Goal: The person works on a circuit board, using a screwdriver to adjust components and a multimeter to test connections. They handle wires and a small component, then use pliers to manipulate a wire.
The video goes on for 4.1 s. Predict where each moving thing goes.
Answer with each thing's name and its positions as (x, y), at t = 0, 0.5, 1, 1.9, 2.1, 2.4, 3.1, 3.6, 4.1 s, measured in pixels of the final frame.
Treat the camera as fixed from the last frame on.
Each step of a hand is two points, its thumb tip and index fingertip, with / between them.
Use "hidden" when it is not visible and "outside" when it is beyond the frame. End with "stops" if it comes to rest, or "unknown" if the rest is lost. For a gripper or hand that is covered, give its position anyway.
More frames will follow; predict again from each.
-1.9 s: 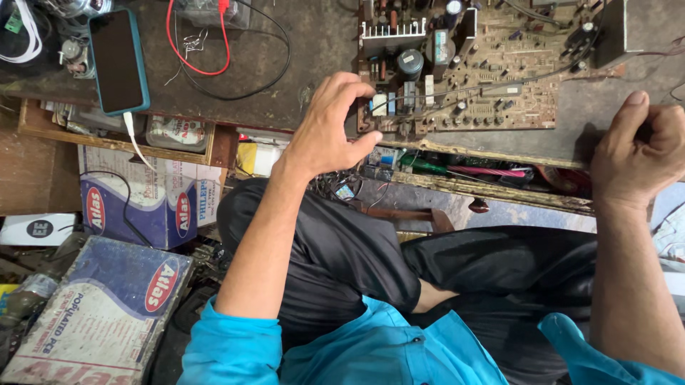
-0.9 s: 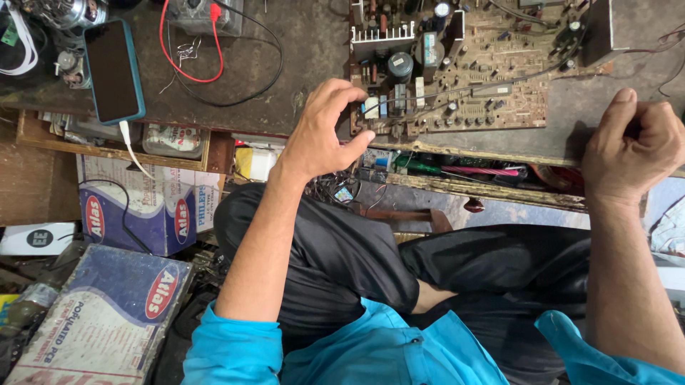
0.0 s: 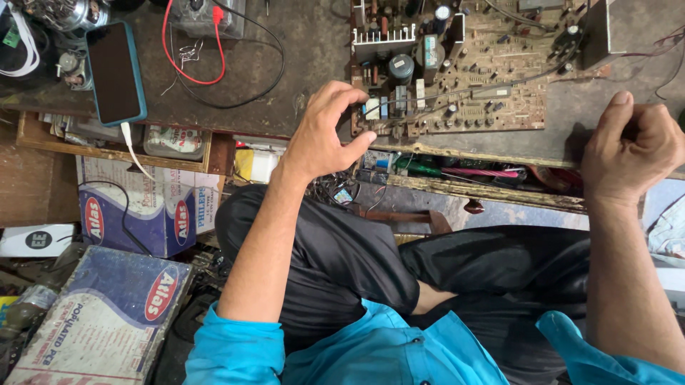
left hand: (366, 136)/(360, 101) (364, 139)/(356, 103) (333, 144)/(326, 112) (314, 149)/(308, 122) (319, 146)/(311, 119) (316, 145)/(309, 118) (320, 135)/(314, 107) stops
right hand: (622, 115)/(621, 146) (627, 119)/(624, 150) (472, 151)/(473, 137) (401, 152)/(401, 144) (407, 147)/(406, 142) (401, 144)/(403, 138) (393, 138)/(403, 129) (381, 131)/(404, 131) (386, 137)/(398, 131)

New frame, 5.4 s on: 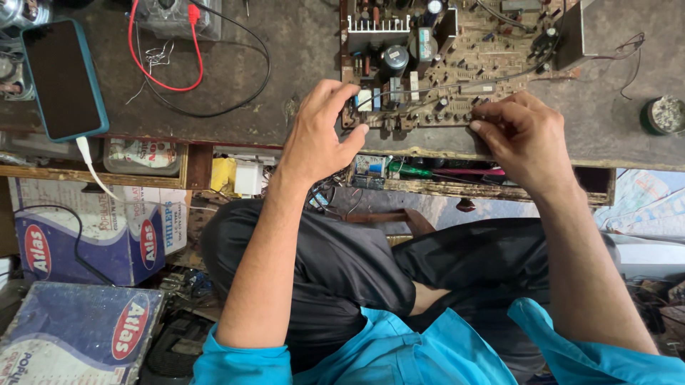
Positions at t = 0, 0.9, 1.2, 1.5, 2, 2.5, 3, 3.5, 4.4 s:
left hand: (362, 129)/(355, 88) (356, 122)/(350, 80) (353, 121)/(347, 79) (349, 123)/(343, 82) (347, 121)/(340, 79) (352, 118)/(344, 77) (350, 117)/(343, 75) (343, 115)/(336, 75) (337, 120)/(328, 78)
right hand: (477, 125)/(481, 110) (480, 114)/(482, 104) (476, 113)/(477, 104) (463, 118)/(464, 112) (452, 116)/(455, 111) (442, 109)/(446, 104) (422, 114)/(449, 112) (481, 119)/(492, 116) (460, 91)/(450, 76)

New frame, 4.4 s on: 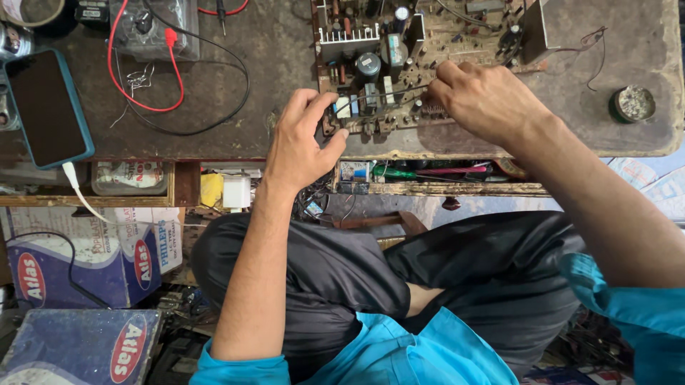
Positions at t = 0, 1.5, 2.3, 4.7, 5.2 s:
large brown circuit board with green underside: (429, 30) (412, 48) (410, 57) outside outside
left hand: (343, 134)/(332, 96) (343, 164)/(315, 130) (326, 163)/(285, 121) unknown
right hand: (456, 98)/(445, 84) (471, 150)/(483, 118) (494, 142)/(523, 105) (468, 94)/(474, 98) (475, 95)/(479, 98)

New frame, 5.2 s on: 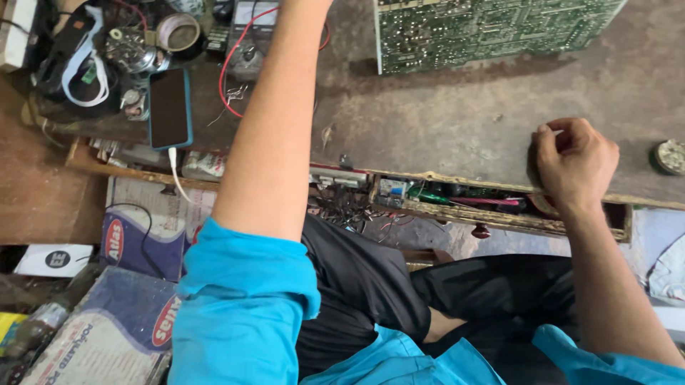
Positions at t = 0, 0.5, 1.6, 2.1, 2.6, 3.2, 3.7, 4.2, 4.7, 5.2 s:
large brown circuit board with green underside: (492, 19) (492, 19) (494, 115) (497, 96) (499, 78) (507, 69) (496, 59) stops
right hand: (545, 131)/(549, 134) (641, 126)/(605, 132) (549, 223)/(569, 206) (560, 192)/(585, 176) (565, 167)/(586, 137) (582, 166)/(582, 154) (586, 167)/(584, 156) (568, 163)/(566, 152) (577, 163)/(576, 154) (578, 166)/(576, 157)

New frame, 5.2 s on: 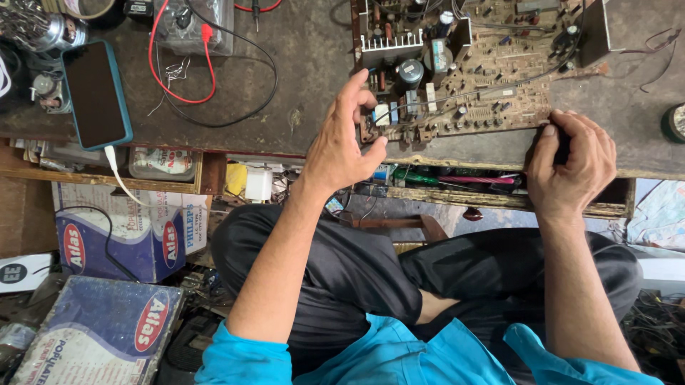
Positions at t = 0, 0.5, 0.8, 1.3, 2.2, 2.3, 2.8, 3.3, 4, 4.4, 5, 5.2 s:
left hand: (381, 140)/(360, 72) (380, 143)/(357, 71) (380, 139)/(358, 73) (379, 140)/(364, 73) (386, 133)/(370, 69) (385, 133)/(371, 69) (386, 133)/(372, 69) (385, 133)/(373, 69) (385, 131)/(372, 67) stops
right hand: (557, 137)/(555, 128) (555, 137)/(554, 127) (552, 135)/(552, 124) (549, 125)/(556, 117) (503, 121)/(504, 109) (499, 120)/(499, 111) (489, 120)/(488, 111) (480, 119)/(479, 110) (470, 119)/(471, 109) (466, 118)/(466, 111) (460, 117)/(461, 110) (470, 115)/(471, 109)

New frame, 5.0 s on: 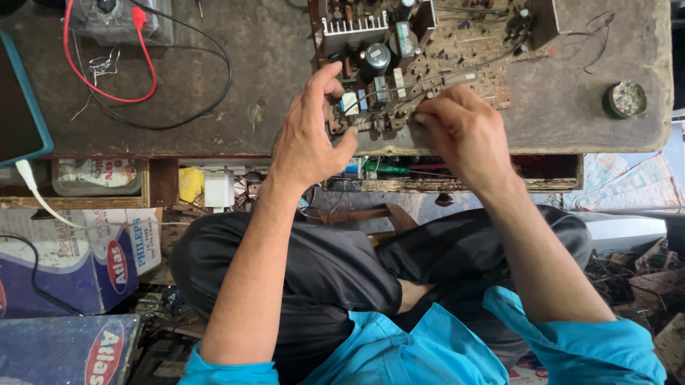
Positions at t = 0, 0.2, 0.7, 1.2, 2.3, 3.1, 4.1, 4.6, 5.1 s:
left hand: (352, 129)/(335, 63) (351, 130)/(332, 64) (349, 129)/(332, 63) (350, 127)/(332, 63) (351, 129)/(335, 64) (349, 130)/(332, 67) (343, 123)/(326, 64) (344, 122)/(325, 62) (332, 113)/(304, 53)
right hand: (425, 115)/(425, 108) (434, 112)/(434, 105) (455, 112)/(457, 95) (442, 120)/(436, 102) (494, 114)/(504, 100) (478, 111)/(481, 98) (459, 108)/(461, 98) (460, 105)/(461, 96) (451, 113)/(453, 101)

